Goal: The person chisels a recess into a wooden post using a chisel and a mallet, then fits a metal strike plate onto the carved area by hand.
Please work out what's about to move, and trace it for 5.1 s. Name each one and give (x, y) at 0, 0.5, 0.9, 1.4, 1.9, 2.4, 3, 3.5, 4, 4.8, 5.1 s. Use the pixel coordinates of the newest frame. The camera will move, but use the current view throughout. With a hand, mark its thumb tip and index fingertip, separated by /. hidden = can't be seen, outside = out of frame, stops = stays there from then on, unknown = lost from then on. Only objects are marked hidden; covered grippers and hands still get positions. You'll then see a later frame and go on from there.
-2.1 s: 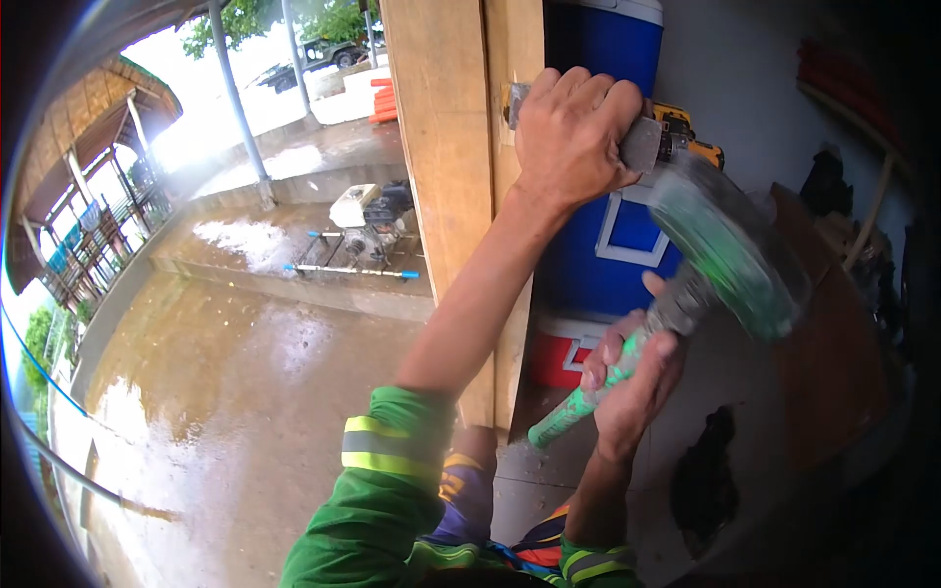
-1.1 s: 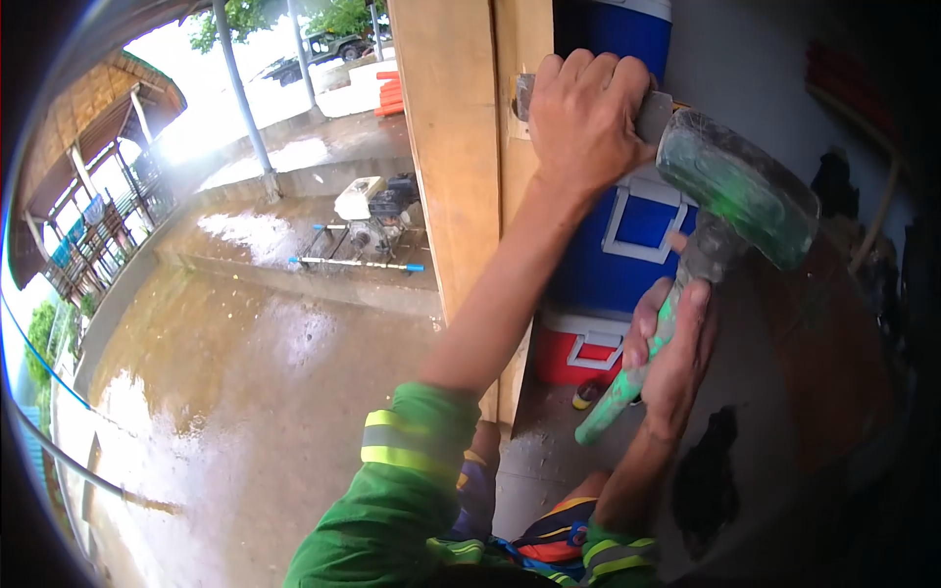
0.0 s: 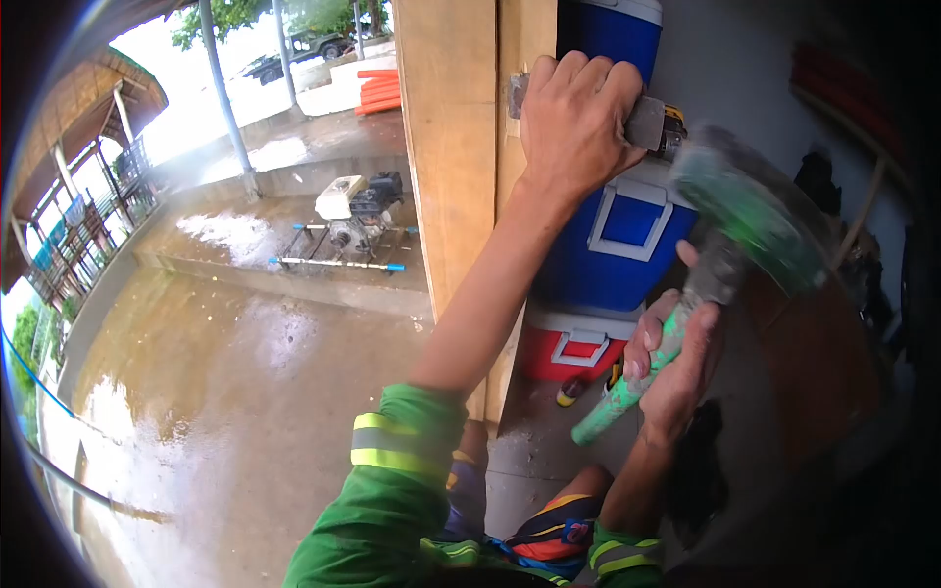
green-handled mallet: (718, 269) (735, 360) (755, 361) (797, 288) (825, 200) (769, 83) hidden (887, 182) hidden (826, 77) (778, 102)
flat metal chisel blade: (594, 110) (659, 260) (508, 17) (517, 24) (516, 30) (529, 33) (537, 28) (491, 21) (531, 44) (558, 36) (550, 41)
left hand: (641, 121)/(621, 104) (660, 306)/(683, 248) (522, 23)/outside (524, 45)/(530, 24) (523, 48)/(512, 54) (525, 54)/(532, 40) (522, 52)/(529, 33) (495, 43)/(490, 37) (525, 58)/(528, 49) (533, 60)/(543, 50) (533, 57)/(543, 44)
right hand: (724, 301)/(680, 251) (738, 393)/(698, 347) (755, 394)/(724, 341) (780, 341)/(779, 264) (815, 256)/(796, 195) (791, 119)/(778, 74) unknown

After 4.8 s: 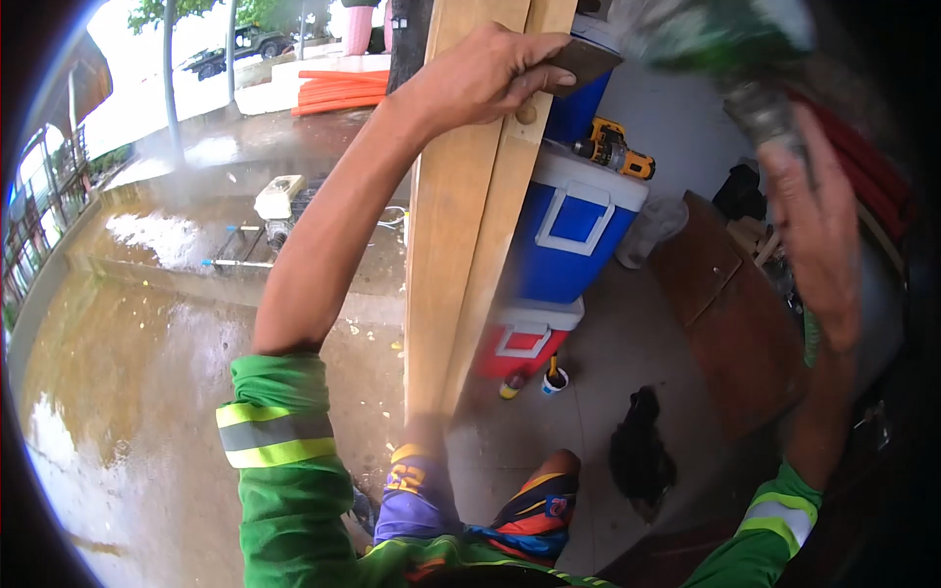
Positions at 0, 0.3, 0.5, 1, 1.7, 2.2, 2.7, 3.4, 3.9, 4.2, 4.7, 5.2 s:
green-handled mallet: (765, 118) (729, 131) (828, 251) (615, 454) (670, 341) (676, 282) (665, 273) (671, 255) (681, 281) (684, 290) (667, 269) (663, 242)
flat metal chisel blade: (578, 65) (569, 66) (590, 126) (500, 443) (598, 141) (596, 137) (594, 135) (595, 130) (591, 131) (600, 142) (597, 132) (594, 131)
left hand: (556, 79)/(562, 72) (555, 76)/(562, 67) (576, 133)/(619, 121) (518, 422)/(512, 421) (605, 167)/(617, 140) (610, 161)/(617, 138) (609, 156)/(617, 136) (615, 152)/(616, 132) (610, 154)/(614, 134) (612, 161)/(621, 144) (612, 151)/(616, 131) (614, 151)/(617, 134)
right hand: (784, 142)/(785, 99) (773, 187)/(782, 128) (792, 292)/(805, 259) (621, 459)/(602, 459) (676, 359)/(639, 333) (688, 303)/(647, 269) (684, 290)/(641, 259) (688, 269)/(637, 245) (697, 305)/(650, 266) (700, 313)/(654, 274) (681, 288)/(643, 255) (677, 260)/(628, 242)

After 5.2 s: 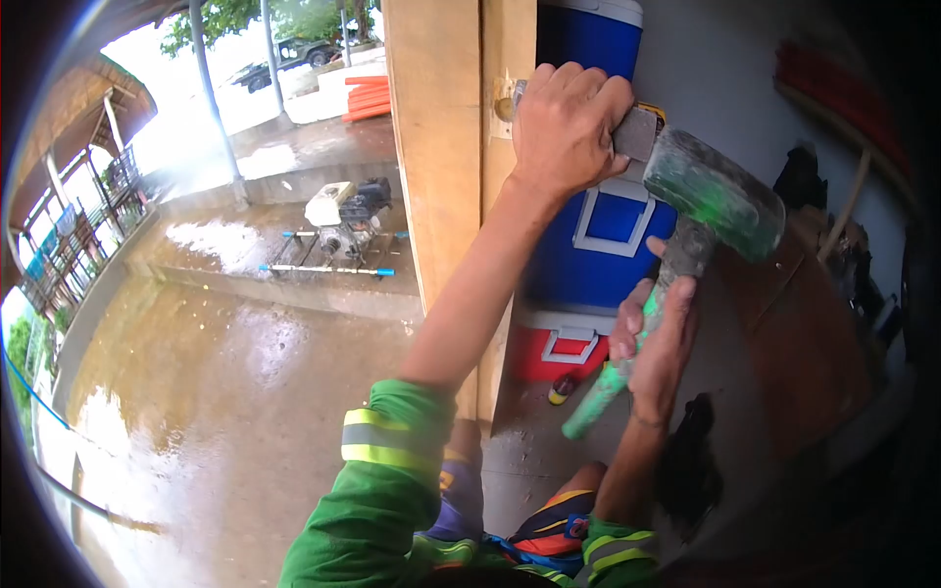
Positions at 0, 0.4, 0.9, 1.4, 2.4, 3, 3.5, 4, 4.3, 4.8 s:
green-handled mallet: (687, 250) (716, 268) (718, 267) (714, 250) (541, 499) (538, 501) (528, 504) (564, 471) stops
flat metal chisel blade: (593, 118) (593, 116) (591, 112) (578, 115) (572, 235) (548, 173) (541, 203) (521, 453) (495, 501) (519, 488)
left hand: (624, 140)/(617, 118) (616, 135)/(610, 111) (621, 134)/(609, 108) (606, 134)/(603, 107) (501, 191)/(552, 126) (493, 150)/(520, 71) (487, 199)/(496, 124) (517, 459)/(516, 446) (505, 486)/(494, 484) (522, 370)/(526, 368)
right hand: (700, 274)/(648, 249) (729, 298)/(677, 244) (709, 274)/(653, 246) (726, 270)/(668, 234) (539, 486)/(529, 496) (532, 488)/(528, 494) (536, 507)/(537, 508) (530, 488)/(547, 491) (547, 489)/(560, 485) (574, 451)/(583, 444)

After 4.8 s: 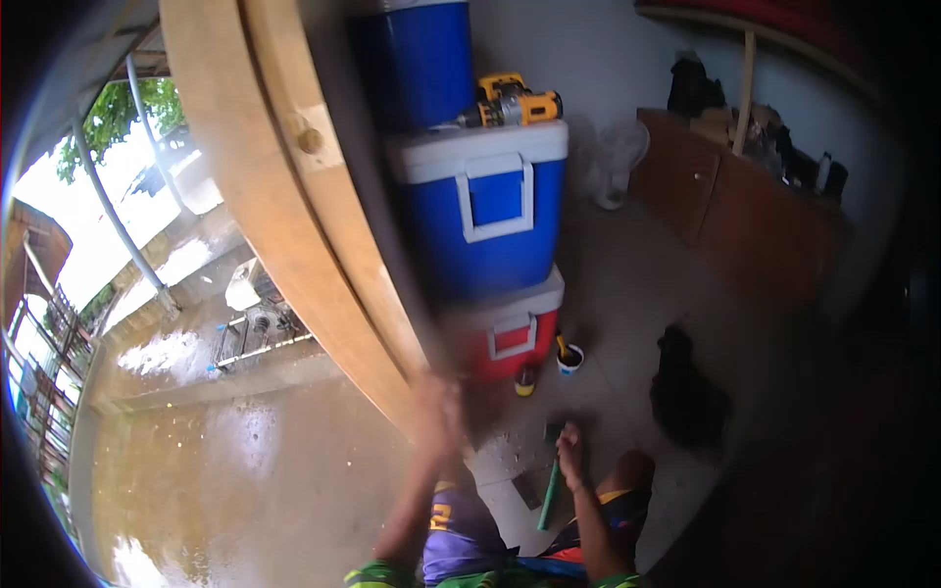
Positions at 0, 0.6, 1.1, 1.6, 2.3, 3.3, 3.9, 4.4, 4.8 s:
metal strike plate: hidden hidden hidden (426, 174) (319, 184) (330, 136) (313, 142) stops
left hand: (451, 386)/(456, 381) (415, 328)/(417, 318) (411, 324)/(413, 324) (411, 315)/(412, 283) (286, 166)/(282, 133) (318, 169)/(293, 115) (314, 175)/(290, 123) stops
right hand: (559, 435)/(564, 425) (417, 136)/(411, 129) (413, 118)/(409, 107) (468, 154)/(444, 158) (340, 178)/(349, 163) (351, 132)/(352, 133) (340, 136)/(349, 123) stops

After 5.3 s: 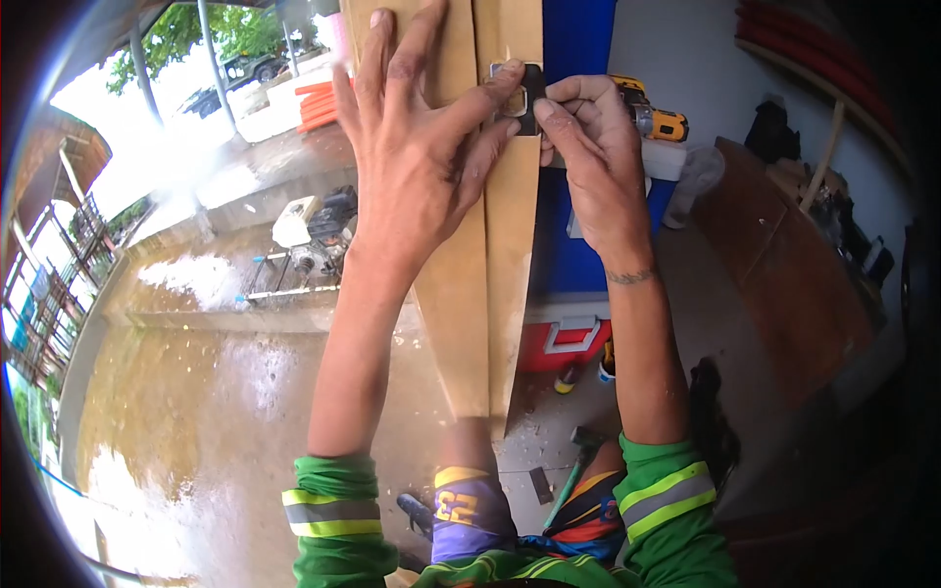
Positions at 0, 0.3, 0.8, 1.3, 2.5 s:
left hand: (510, 132)/(516, 74) (511, 131)/(522, 73) (505, 132)/(516, 72) (517, 131)/(529, 73) (491, 122)/(364, 29)

